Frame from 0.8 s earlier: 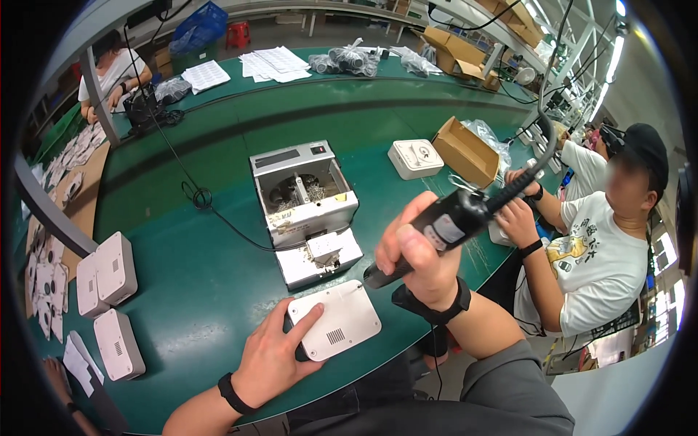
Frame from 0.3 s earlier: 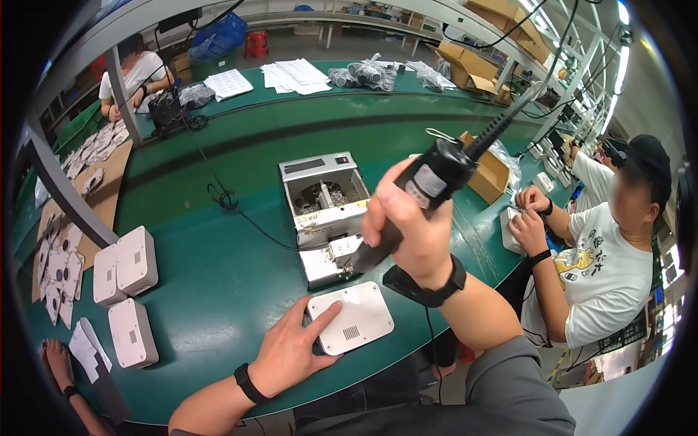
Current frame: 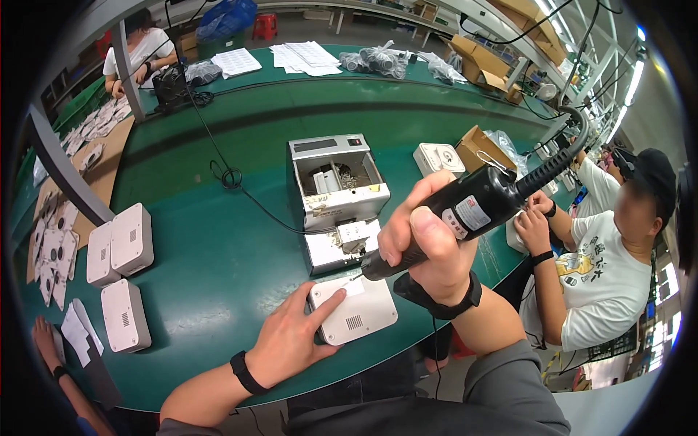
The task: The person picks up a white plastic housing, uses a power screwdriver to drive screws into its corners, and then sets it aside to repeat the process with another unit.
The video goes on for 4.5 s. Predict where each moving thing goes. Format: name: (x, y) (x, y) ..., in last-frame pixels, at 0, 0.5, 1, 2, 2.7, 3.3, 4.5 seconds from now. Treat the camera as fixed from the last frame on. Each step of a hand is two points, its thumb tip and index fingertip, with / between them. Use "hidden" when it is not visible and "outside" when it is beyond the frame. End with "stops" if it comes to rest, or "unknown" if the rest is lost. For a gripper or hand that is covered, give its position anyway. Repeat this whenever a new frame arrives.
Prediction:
black power screwdriver: (449, 218) (438, 225) (439, 186) (434, 227) (441, 173) (510, 267) (453, 218)
white plastic housing: (354, 310) (355, 312) (373, 300) (371, 303) (359, 300) stops
right hand: (414, 214)/(414, 197) (392, 226)/(400, 214) (409, 180)/(411, 167) (394, 230)/(397, 211) (409, 166)/(410, 163) (506, 268)/(491, 247) (427, 205)/(425, 190)

